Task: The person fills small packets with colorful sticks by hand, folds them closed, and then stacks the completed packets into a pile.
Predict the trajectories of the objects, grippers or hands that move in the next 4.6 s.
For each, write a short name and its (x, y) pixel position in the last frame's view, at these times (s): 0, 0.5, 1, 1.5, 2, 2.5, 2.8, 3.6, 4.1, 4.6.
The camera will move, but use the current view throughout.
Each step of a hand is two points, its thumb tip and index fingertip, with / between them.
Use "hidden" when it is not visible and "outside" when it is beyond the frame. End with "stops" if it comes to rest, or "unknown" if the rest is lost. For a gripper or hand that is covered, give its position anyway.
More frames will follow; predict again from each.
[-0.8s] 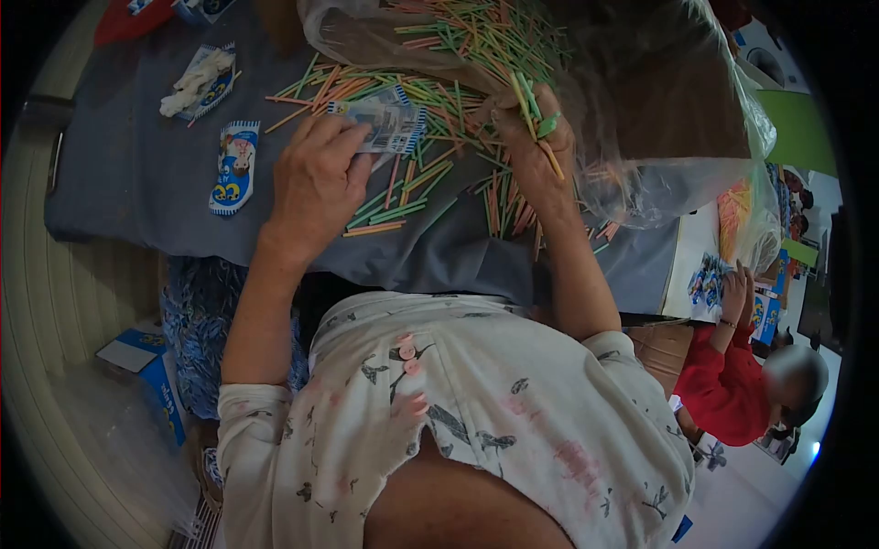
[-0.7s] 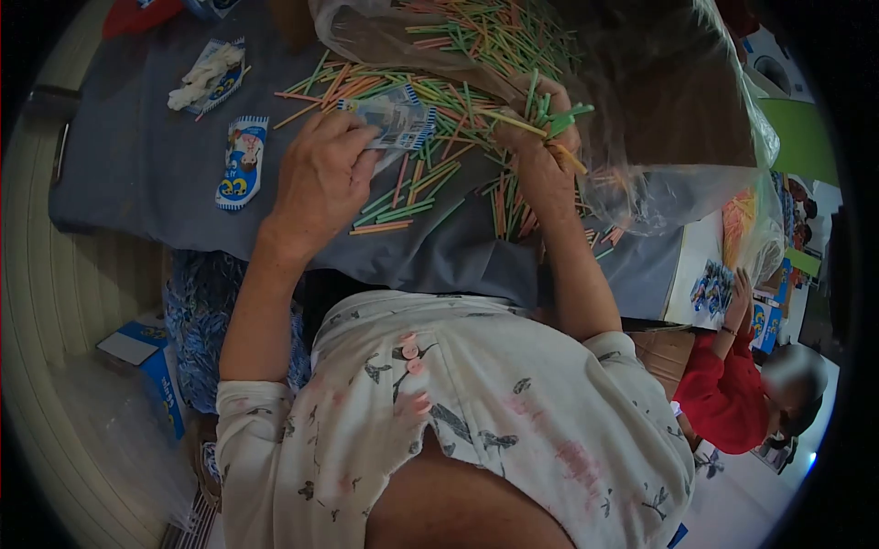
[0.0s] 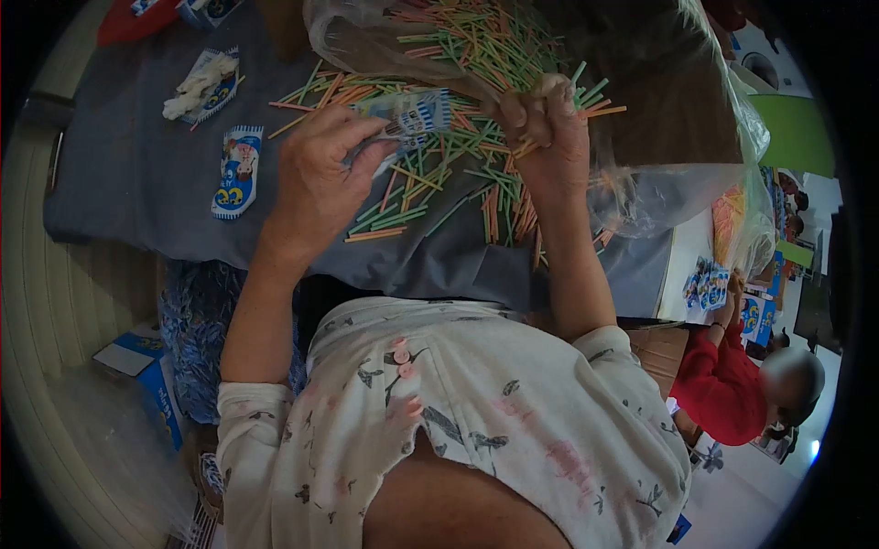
blue and white plastic packet: (404, 117) (443, 113) (454, 113) (483, 95) (256, 167) (249, 175) stops
bunch of colorful sticks: (563, 113) (566, 88) (552, 95) hidden hidden hidden hidden hidden hidden hidden
blue and white plastic packet: hidden hidden (328, 138) (328, 138) (328, 138) (365, 125) (373, 126) stops
bunch of colorful sticks: hidden hidden hidden hidden hidden hidden hidden hidden (531, 106) (531, 78)
left hand: (384, 149)/(382, 129) (438, 143)/(434, 122) (442, 136)/(437, 117) (458, 119)/(459, 96) (241, 169)/(237, 152) (377, 167)/(375, 152) (374, 161)/(375, 149) (358, 173)/(364, 158) (351, 168)/(359, 152) (350, 174)/(356, 162)
right hand: (554, 87)/(523, 79) (558, 55)/(470, 53) (520, 71)/(456, 71) (528, 29)/(463, 8) (449, 139)/(454, 102) (474, 150)/(465, 122) (476, 144)/(473, 125) (489, 156)/(489, 140) (526, 101)/(518, 93) (514, 83)/(509, 56)

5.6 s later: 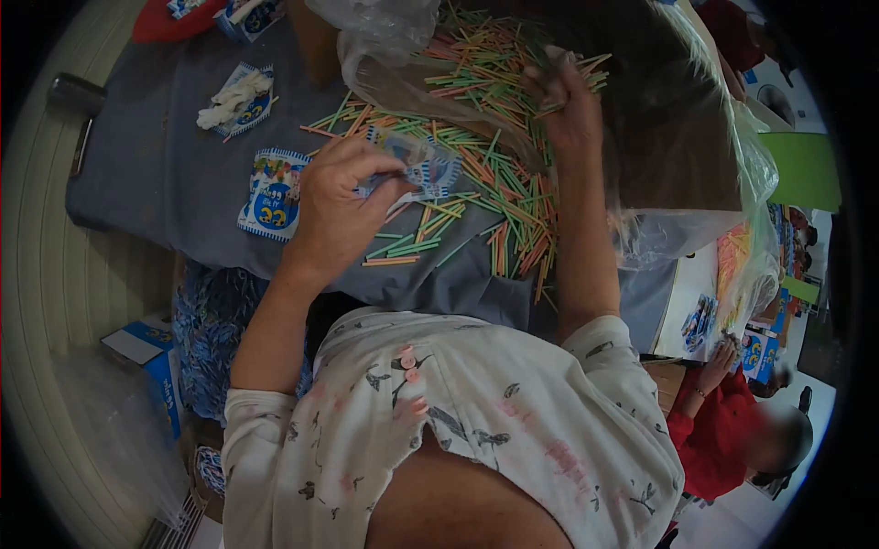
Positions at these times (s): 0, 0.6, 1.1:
blue and white plastic packet: (412, 165) (499, 79) (501, 68)
bunch of colorful sticks: (570, 81) (588, 51) (576, 62)
left hand: (401, 187)/(398, 173) (495, 100)/(491, 89) (497, 81)/(494, 71)
right hand: (564, 58)/(547, 50) (625, 29)/(549, 3) (610, 46)/(529, 25)

